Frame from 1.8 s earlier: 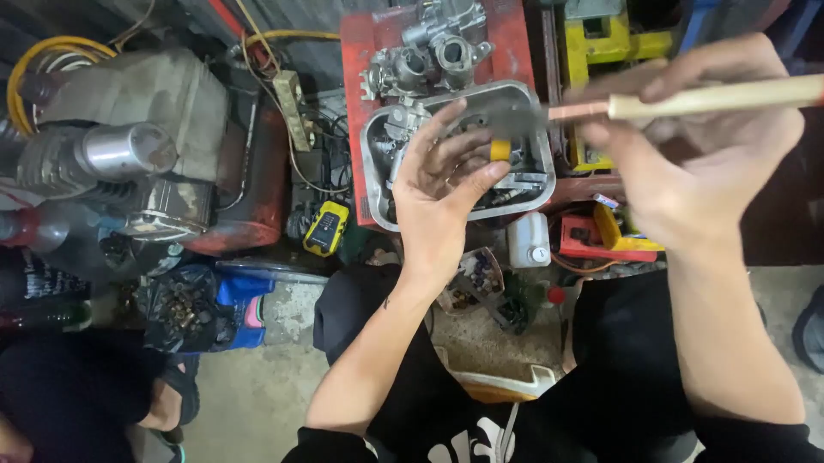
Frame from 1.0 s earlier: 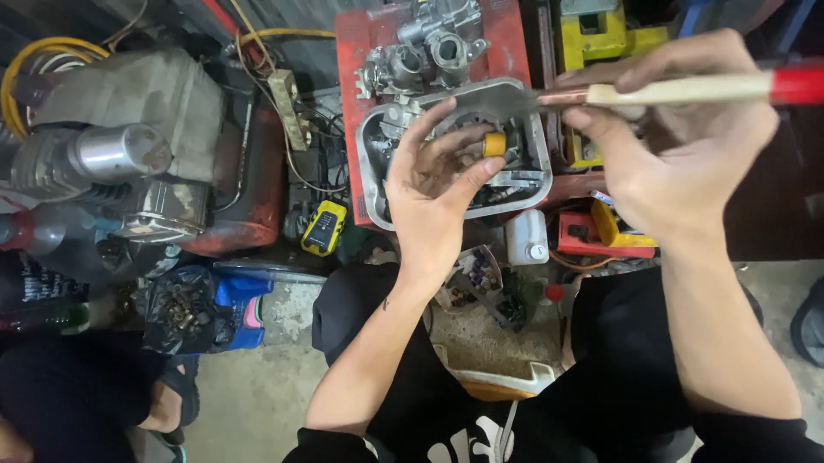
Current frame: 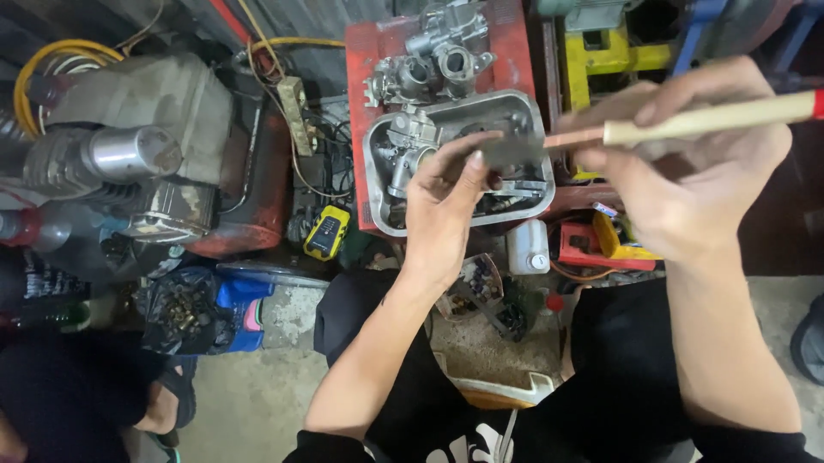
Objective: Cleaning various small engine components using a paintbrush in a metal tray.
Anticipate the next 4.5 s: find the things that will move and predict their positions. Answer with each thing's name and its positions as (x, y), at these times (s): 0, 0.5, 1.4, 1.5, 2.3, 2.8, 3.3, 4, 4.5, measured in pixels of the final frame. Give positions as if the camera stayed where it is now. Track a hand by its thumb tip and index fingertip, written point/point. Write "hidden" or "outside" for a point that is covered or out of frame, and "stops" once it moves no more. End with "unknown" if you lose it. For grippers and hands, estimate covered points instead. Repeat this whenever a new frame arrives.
wooden paintbrush with red tip: (663, 126) (664, 113) (651, 109) (660, 121) (660, 109) (642, 137) (666, 112) (646, 149) (665, 91)
left hand: (485, 162)/(494, 137) (476, 154)/(495, 135) (468, 156)/(485, 153) (472, 155)/(484, 158) (475, 157)/(486, 153) (478, 160)/(486, 157) (475, 158)/(493, 151) (472, 155)/(498, 150) (532, 229)/(537, 216)
right hand: (579, 149)/(655, 112) (582, 114)/(640, 92) (576, 121)/(625, 97) (577, 133)/(653, 99) (565, 117)/(623, 88) (566, 160)/(611, 125) (580, 125)/(649, 97) (564, 183)/(632, 133) (625, 95)/(680, 55)

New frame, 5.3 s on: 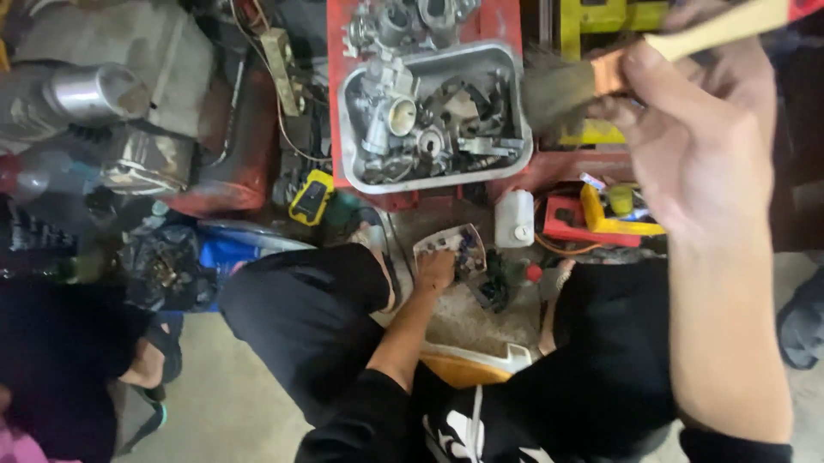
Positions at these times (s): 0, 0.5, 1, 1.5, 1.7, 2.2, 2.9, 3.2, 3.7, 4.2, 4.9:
wooden paintbrush with red tip: (676, 45) (660, 53) (622, 64) (617, 62) (623, 61) (654, 54) outside (685, 13) (649, 79) (679, 71) (668, 65)
small blue roller weight: hidden hidden hidden hidden hidden hidden (463, 56) (458, 70) (480, 74) (477, 95) (470, 104)
left hand: (445, 268)/(442, 273) (454, 257)/(455, 252) (461, 245)/(461, 236) (464, 245)/(465, 237) (465, 243)/(465, 232) (464, 258)/(464, 255) (461, 91)/(458, 17) (455, 98)/(460, 40) (463, 91)/(489, 64) (461, 103)/(496, 102) (452, 91)/(474, 125)
right hand: (648, 57)/(668, 24) (635, 68)/(660, 28) (595, 80)/(622, 42) (586, 82)/(612, 36) (594, 80)/(622, 34) (619, 73)/(653, 31) (669, 0)/outside outside (560, 96)/(622, 56) (597, 56)/(676, 34) (589, 77)/(676, 39)

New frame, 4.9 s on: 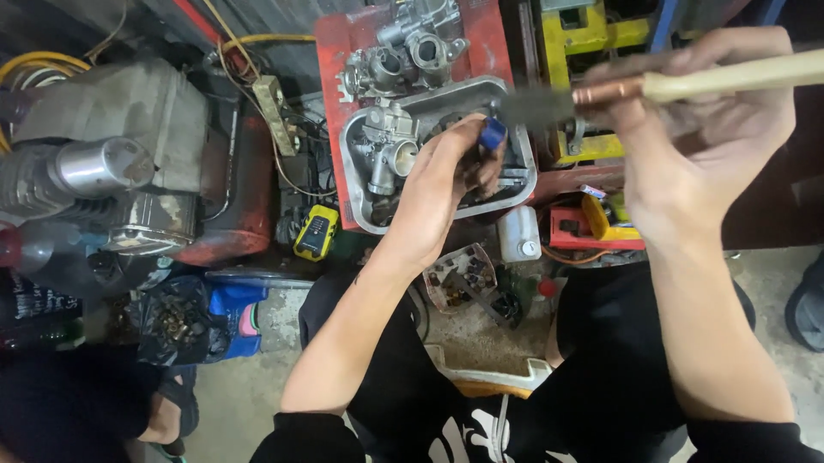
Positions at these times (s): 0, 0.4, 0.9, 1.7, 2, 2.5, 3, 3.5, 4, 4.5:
wooden paintbrush with red tip: (682, 85) (655, 107) (664, 92) (674, 95) (675, 91) (706, 91) (688, 79) (690, 103) (721, 63) (688, 79)
small blue roller weight: (492, 134) (488, 135) (488, 141) (499, 125) (498, 123) (512, 134) (513, 134) (512, 135) (496, 115) (485, 124)
left hand: (473, 124)/(497, 153) (473, 127)/(502, 141) (472, 124)/(490, 160) (491, 144)/(500, 138) (496, 149)/(492, 119) (513, 164)/(501, 119) (516, 164)/(488, 101) (513, 169)/(489, 103) (495, 142)/(496, 99) (474, 131)/(497, 120)
right hand: (606, 100)/(688, 62) (580, 135)/(644, 89) (594, 91)/(666, 66) (596, 93)/(668, 69) (602, 101)/(673, 72) (623, 106)/(711, 70) (611, 87)/(677, 55) (611, 134)/(679, 85) (612, 81)/(687, 47) (591, 105)/(647, 65)

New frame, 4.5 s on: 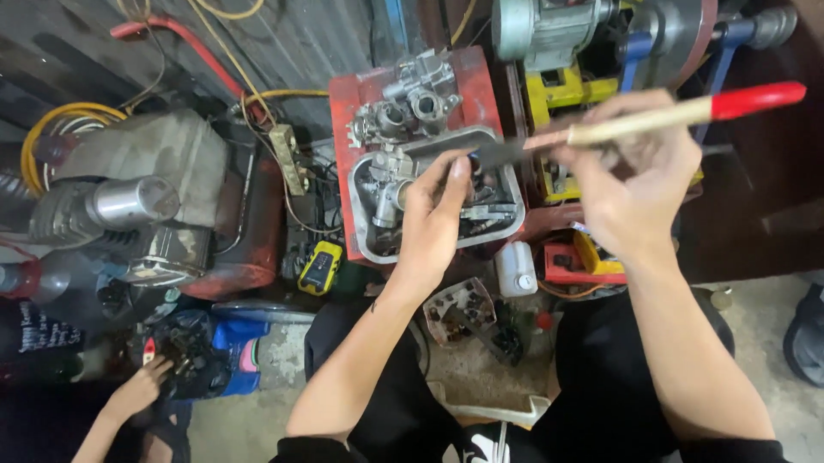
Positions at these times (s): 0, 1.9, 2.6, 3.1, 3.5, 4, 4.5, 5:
wooden paintbrush with red tip: (631, 123) (584, 180) (618, 133) (610, 128) (601, 130) (592, 130) (647, 206) (701, 248)
left hand: (464, 166)/(483, 158) (440, 322)/(439, 315) (465, 302)/(461, 300) (473, 306)/(472, 299) (472, 295)/(470, 299) (475, 288)/(471, 291) (473, 295)/(472, 291) (489, 292)/(500, 276)
right hand: (559, 144)/(597, 113) (612, 172)/(586, 153) (601, 148)/(609, 115) (589, 139)/(611, 115) (576, 141)/(599, 120) (572, 138)/(594, 112) (608, 216)/(637, 186) (667, 258)/(690, 236)

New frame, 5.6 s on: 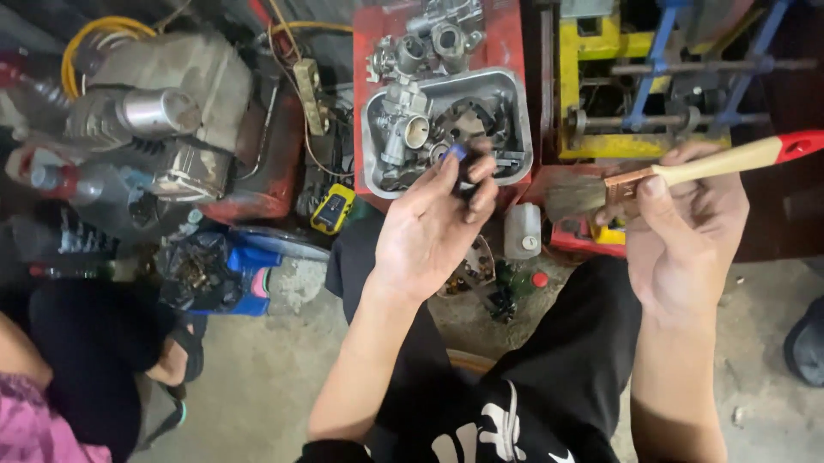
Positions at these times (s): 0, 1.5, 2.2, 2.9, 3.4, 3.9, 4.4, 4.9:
wooden paintbrush with red tip: (689, 170) (549, 149) (544, 144) (491, 196) (478, 207) (476, 210) (509, 180) (495, 196)
small blue roller weight: (456, 153) (425, 167) (432, 171) (391, 150) (384, 152) (401, 153) (409, 154) (450, 167)
left hand: (454, 162)/(484, 146) (438, 185)/(439, 173) (449, 186)/(437, 182) (401, 153)/(423, 159) (394, 150)/(411, 158) (387, 156)/(429, 158) (394, 151)/(442, 168) (426, 173)/(445, 163)
right hand: (650, 183)/(675, 160) (515, 141)/(541, 127) (518, 140)/(552, 118) (469, 193)/(475, 179) (462, 183)/(463, 187) (461, 185)/(462, 189) (467, 176)/(472, 163) (462, 172)/(442, 145)

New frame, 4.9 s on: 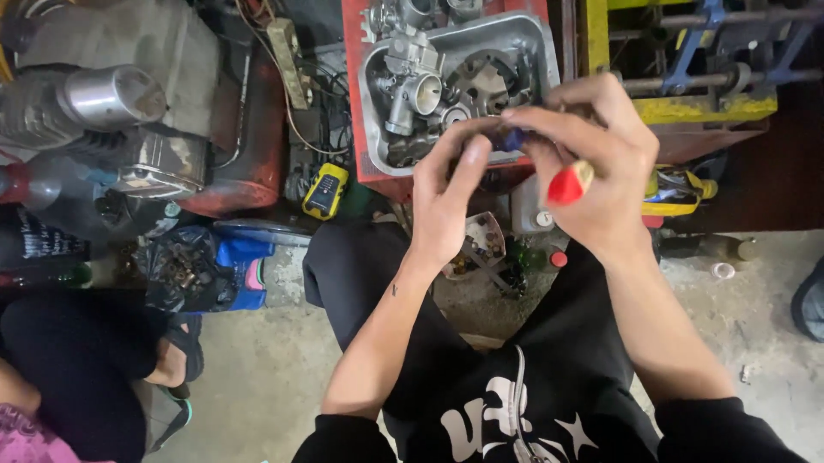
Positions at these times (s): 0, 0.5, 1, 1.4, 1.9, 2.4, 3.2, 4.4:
wooden paintbrush with red tip: (574, 174) (686, 140) (709, 112) (663, 133) (672, 111) (650, 101) (580, 117) (689, 105)
small blue roller weight: (512, 138) (500, 145) (506, 161) (502, 167) (510, 157) (498, 155) (505, 144) (510, 159)
left hand: (483, 147)/(503, 132) (486, 158)/(497, 137) (501, 169)/(511, 150) (509, 180)/(510, 152) (503, 171)/(505, 147) (486, 161)/(503, 147) (507, 166)/(500, 135) (501, 171)/(501, 147)
right hand: (526, 143)/(508, 111) (626, 152)/(659, 101) (698, 112)/(707, 51) (653, 117)/(674, 89) (672, 113)/(665, 76) (632, 105)/(636, 79) (519, 144)/(519, 127) (690, 82)/(664, 79)

